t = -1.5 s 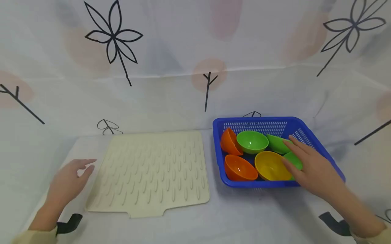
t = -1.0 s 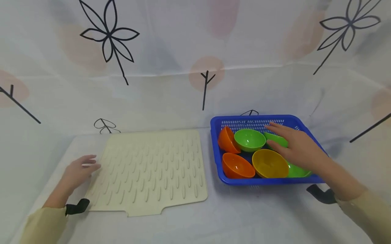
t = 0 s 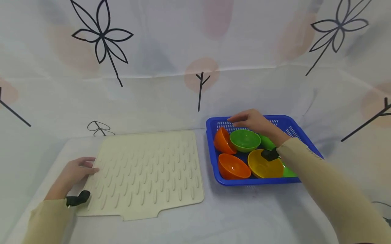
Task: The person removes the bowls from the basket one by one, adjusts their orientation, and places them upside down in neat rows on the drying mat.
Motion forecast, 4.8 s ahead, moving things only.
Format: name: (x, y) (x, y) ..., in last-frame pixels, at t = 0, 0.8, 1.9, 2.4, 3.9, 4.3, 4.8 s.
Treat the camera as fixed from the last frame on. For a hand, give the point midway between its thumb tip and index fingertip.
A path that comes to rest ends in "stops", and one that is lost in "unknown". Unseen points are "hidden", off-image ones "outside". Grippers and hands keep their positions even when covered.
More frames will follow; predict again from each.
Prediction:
orange plastic bowl: (223, 142) (223, 141) (230, 129) (239, 135) (221, 165) (207, 171) (189, 176)
left hand: (100, 166) (98, 165) (99, 165) (99, 165) (129, 160) (163, 174) (182, 178)
right hand: (237, 123) (228, 129) (240, 116) (251, 123) (233, 150) (222, 155) (203, 159)

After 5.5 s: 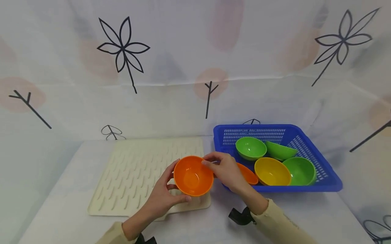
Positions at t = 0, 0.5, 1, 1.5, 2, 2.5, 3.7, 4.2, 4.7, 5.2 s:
orange plastic bowl: (194, 176) (191, 176) (189, 174) (187, 173) (183, 170) (186, 171) (185, 172) (182, 173) (175, 169) (163, 164)
left hand: (191, 177) (189, 177) (187, 177) (184, 176) (179, 174) (185, 177) (184, 171) (184, 173) (177, 170) (165, 163)
right hand: (208, 163) (207, 163) (208, 164) (208, 164) (206, 162) (202, 158) (201, 159) (199, 161) (188, 164) (176, 159)

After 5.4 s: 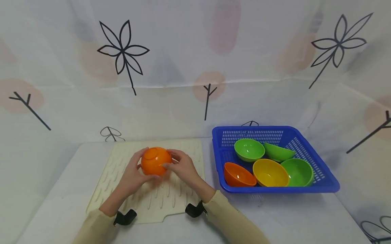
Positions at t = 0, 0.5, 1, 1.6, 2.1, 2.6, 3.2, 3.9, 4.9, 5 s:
orange plastic bowl: (156, 162) (143, 156) (133, 150) (128, 150) stops
left hand: (159, 162) (145, 156) (134, 150) (130, 146) stops
right hand: (170, 157) (157, 154) (147, 153) (143, 154) (143, 153) (148, 146) (180, 140) (244, 123) (255, 141) (255, 142)

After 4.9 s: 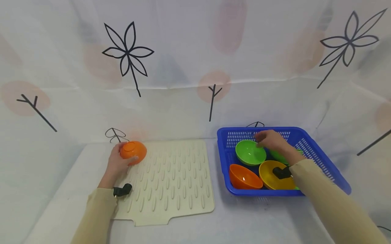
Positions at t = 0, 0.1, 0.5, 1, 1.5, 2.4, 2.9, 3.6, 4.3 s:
green plastic bowl: (250, 152) (250, 153) (249, 153) (249, 150) (247, 143) (228, 151) (214, 159) (196, 168) (193, 168)
right hand: (261, 143) (261, 144) (260, 144) (263, 141) (263, 135) (244, 143) (231, 150) (214, 159) (211, 159)

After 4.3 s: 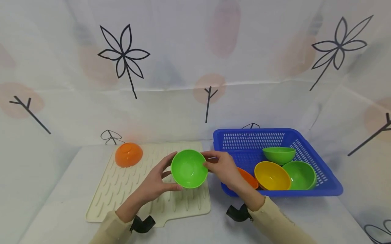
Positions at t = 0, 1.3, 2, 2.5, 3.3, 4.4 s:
green plastic bowl: (189, 169) (184, 166) (182, 166) (182, 165) (180, 164) (176, 164)
left hand: (186, 170) (179, 170) (180, 170) (182, 170) (179, 165) (177, 165)
right hand: (207, 160) (206, 160) (199, 155) (198, 155) (200, 158) (191, 161)

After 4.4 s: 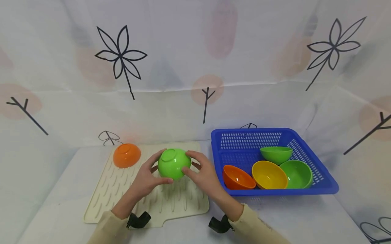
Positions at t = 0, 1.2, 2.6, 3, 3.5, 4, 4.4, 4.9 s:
green plastic bowl: (174, 164) (160, 156) (154, 154) stops
left hand: (175, 165) (164, 155) (158, 151) stops
right hand: (189, 161) (173, 154) (170, 156) (169, 148) (191, 133) (225, 139) (234, 159) (235, 166)

